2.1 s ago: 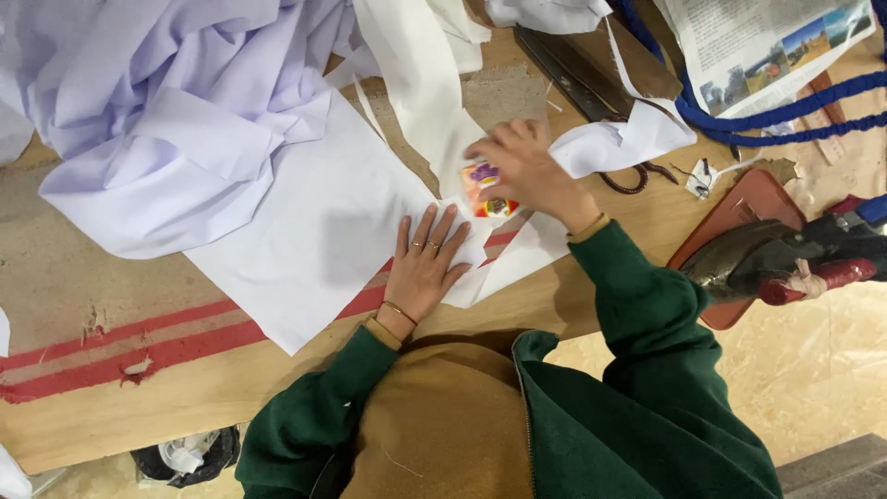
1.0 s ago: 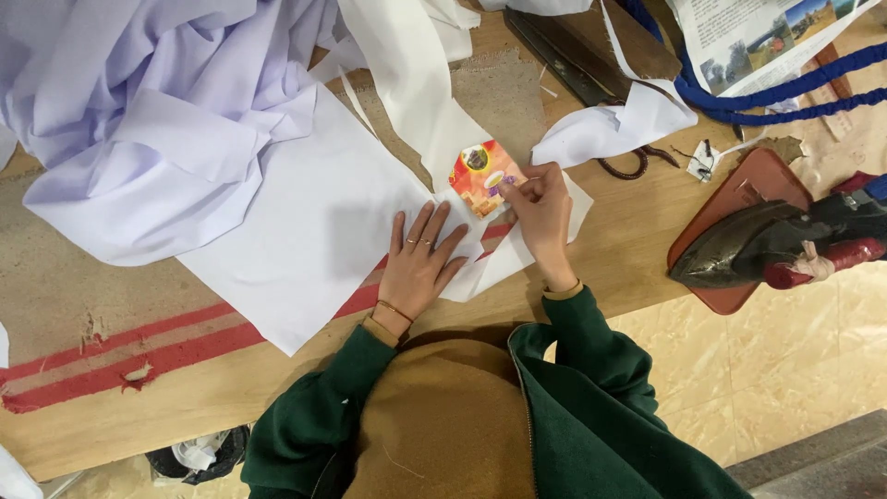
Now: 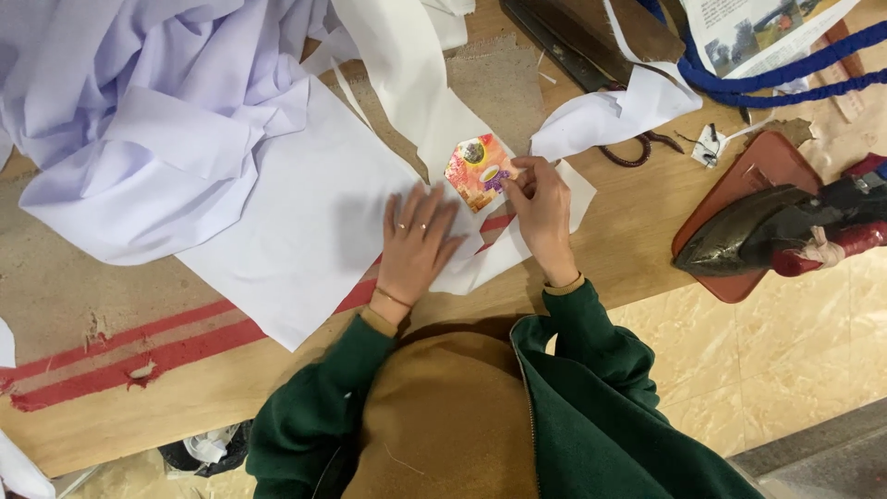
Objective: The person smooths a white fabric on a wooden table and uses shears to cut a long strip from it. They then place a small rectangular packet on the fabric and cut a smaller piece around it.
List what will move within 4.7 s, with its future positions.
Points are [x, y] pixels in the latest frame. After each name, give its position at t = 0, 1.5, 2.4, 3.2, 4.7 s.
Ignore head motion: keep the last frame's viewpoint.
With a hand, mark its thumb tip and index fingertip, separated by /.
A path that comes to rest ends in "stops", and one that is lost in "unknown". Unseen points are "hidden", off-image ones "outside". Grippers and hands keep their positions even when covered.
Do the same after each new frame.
large tailor's shears: [596, 86] [596, 86] [595, 84] [728, 115] [607, 290]
left hand: [465, 236]/[459, 204] [475, 258]/[469, 223] [483, 290]/[480, 272] [498, 206]/[485, 172] [470, 207]/[471, 181]
right hand: [504, 183]/[515, 168] [568, 157]/[566, 135] [638, 152]/[655, 117] [842, 158]/[848, 64] [649, 318]/[600, 297]

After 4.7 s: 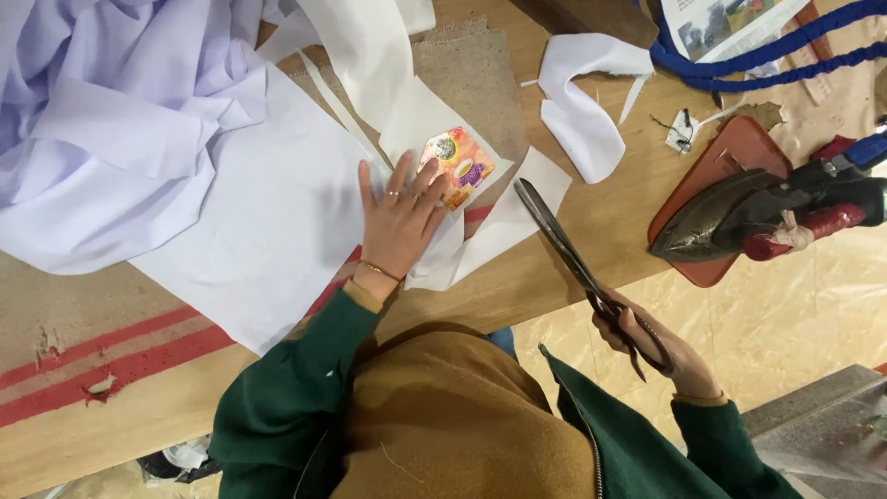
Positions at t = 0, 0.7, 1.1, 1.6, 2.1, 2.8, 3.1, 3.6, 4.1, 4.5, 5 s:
large tailor's shears: [588, 280] [573, 257] [579, 250] [547, 267] [548, 268] [546, 267] [551, 267] [549, 230] [486, 270] [472, 262] [480, 255]
left hand: [447, 198]/[448, 171] [450, 191]/[442, 165] [442, 161]/[424, 149] [445, 164]/[422, 144] [435, 141]/[424, 141] [427, 125]/[420, 137] [426, 130]/[414, 130] [407, 197]/[398, 185] [407, 191]/[403, 195] [412, 194]/[407, 197] [414, 195]/[410, 199]
right hand: [629, 306]/[581, 285] [592, 279]/[560, 251] [597, 280]/[565, 252] [570, 301]/[544, 268] [568, 301]/[548, 267] [572, 309]/[544, 270] [581, 308]/[548, 274] [596, 262]/[565, 272] [521, 284]/[505, 313] [513, 277]/[488, 299] [510, 278]/[477, 271]

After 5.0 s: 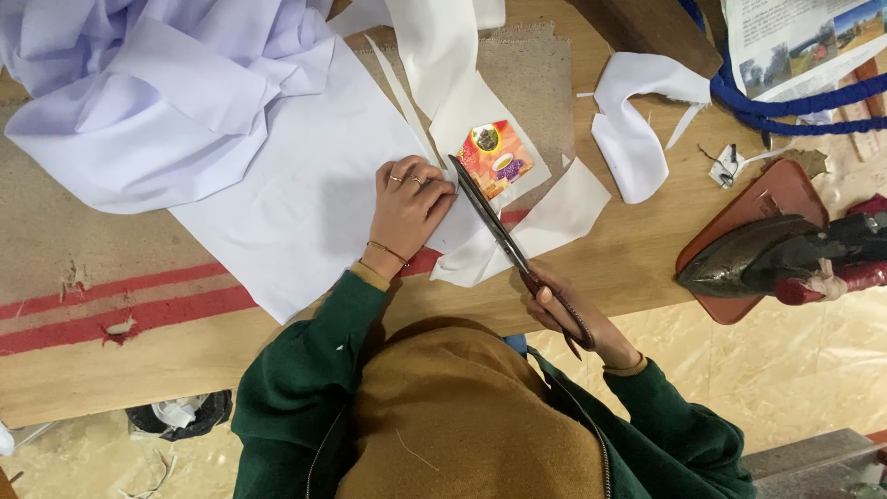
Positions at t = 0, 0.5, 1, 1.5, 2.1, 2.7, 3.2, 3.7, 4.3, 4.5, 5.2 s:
large tailor's shears: [517, 256] [525, 281] [478, 323] [420, 268] [387, 295] [399, 282] [407, 277] [404, 252] [392, 255] [394, 265] [447, 246]
left hand: [454, 189]/[450, 192] [431, 185]/[426, 190] [425, 180]/[419, 185] [426, 182]/[420, 184] [429, 168]/[456, 153] [432, 172]/[438, 163] stops
right hand: [541, 284]/[506, 272] [533, 288]/[506, 309] [507, 297]/[469, 337] [435, 273]/[389, 276] [432, 283]/[379, 303] [422, 297]/[383, 316] [430, 280]/[388, 301] [417, 266]/[385, 266] [417, 253]/[383, 260] [439, 261]/[391, 248] [423, 241]/[412, 265]

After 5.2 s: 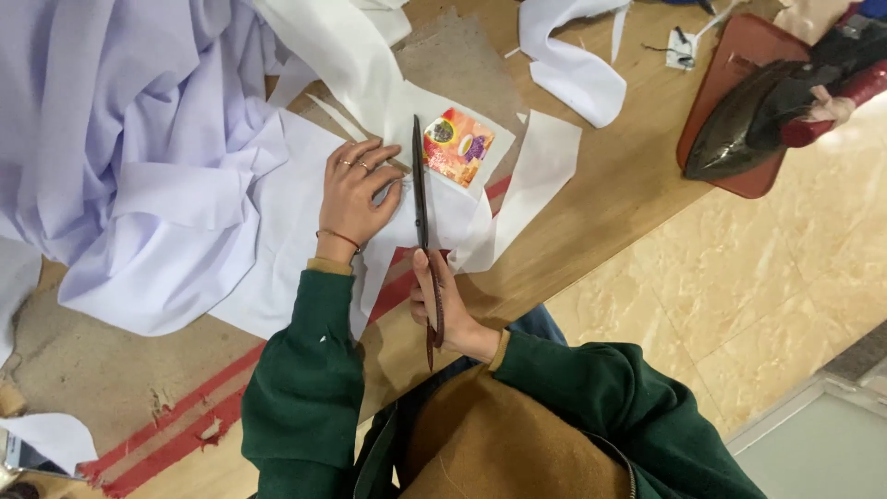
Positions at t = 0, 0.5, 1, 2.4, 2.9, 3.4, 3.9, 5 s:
colorful orange template card: [457, 147] [457, 147] [457, 147] [457, 147] [457, 147] [452, 151] [458, 86] [461, 41]
large tailor's shears: [423, 236] [528, 190] [564, 68] [491, 34] [467, 36] [444, 71] stops
large lavender-white fabric: [201, 187] [201, 187] [201, 187] [201, 187] [201, 187] [201, 187] [260, 248] [249, 241]
left hand: [401, 181]/[401, 177] [402, 187]/[397, 175] [444, 170]/[409, 148] [446, 165]/[411, 143] [396, 147]/[378, 145] [397, 133]/[385, 123] [424, 248]/[376, 236] [305, 302]/[248, 298]
right hand: [418, 248]/[420, 274] [580, 201]/[539, 217] [608, 74]/[566, 66] [535, 56]/[503, 42] [507, 68]/[484, 13] [463, 132]/[461, 111] [475, 70]/[476, 39] [430, 243]/[412, 217]

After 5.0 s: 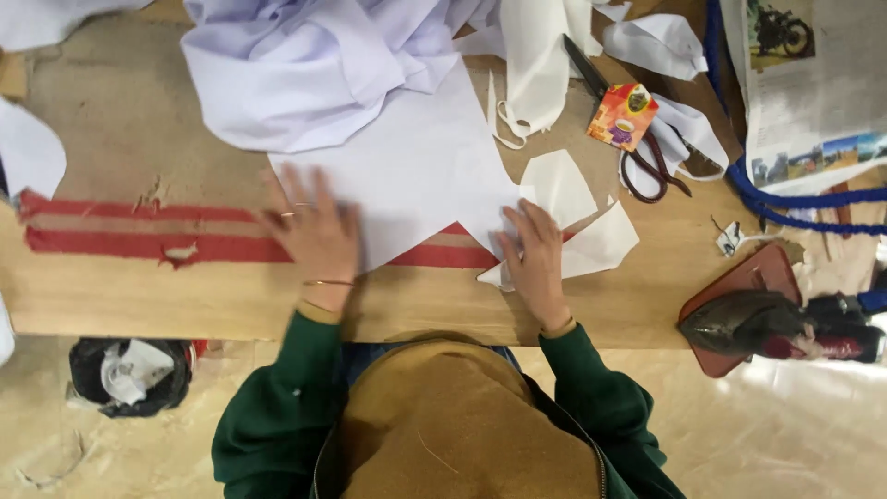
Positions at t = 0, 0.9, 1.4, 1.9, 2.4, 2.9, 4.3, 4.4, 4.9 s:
large lavender-white fabric: [360, 125] [356, 115] [343, 113] [458, 113] [411, 111] [377, 98] [382, 129] [383, 120] [385, 91]
left hand: [360, 207]/[326, 167] [331, 75]/[346, 61] [330, 78]/[329, 70] outside outside [218, 0]/outside [363, 170]/[348, 128] [361, 171]/[340, 129] [507, 245]/[517, 196]
right hand: [497, 236]/[501, 207] [442, 235]/[433, 239] [435, 246]/[426, 245] [686, 199]/[686, 211] [432, 284]/[415, 274] [372, 274]/[350, 243] [445, 140]/[446, 98] [461, 145]/[461, 104] [597, 201]/[610, 198]

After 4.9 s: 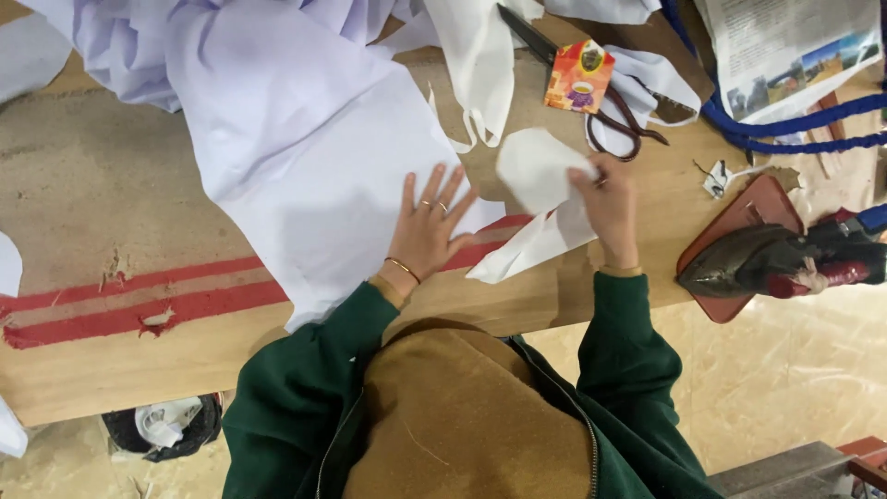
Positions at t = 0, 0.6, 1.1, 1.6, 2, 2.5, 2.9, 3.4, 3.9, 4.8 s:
large tailor's shears: [590, 100] [590, 100] [590, 100] [603, 104] [605, 99] [590, 110] [681, 132] [726, 170] [748, 177] [758, 179]
cream fabric piece with tail: [541, 173] [501, 221] [485, 212] [494, 205] [496, 200] [739, 174] [610, 189] [585, 171] [549, 196] [620, 153]
left hand: [480, 238]/[479, 187] [490, 221]/[485, 194] [459, 222]/[439, 181] [436, 222]/[415, 177] [473, 249]/[475, 224] [544, 184]/[550, 164] [488, 212]/[488, 200] [496, 216]/[499, 197] [481, 215]/[469, 187] [538, 214]/[544, 172]
right hand: [565, 173]/[578, 166] [538, 202]/[537, 169] [582, 253]/[580, 207] [635, 140]/[637, 105] [641, 130]/[646, 115] [613, 150]/[629, 125] [736, 186]/[744, 165] [715, 227]/[738, 207] [677, 177]/[702, 152] [739, 187]/[712, 189]

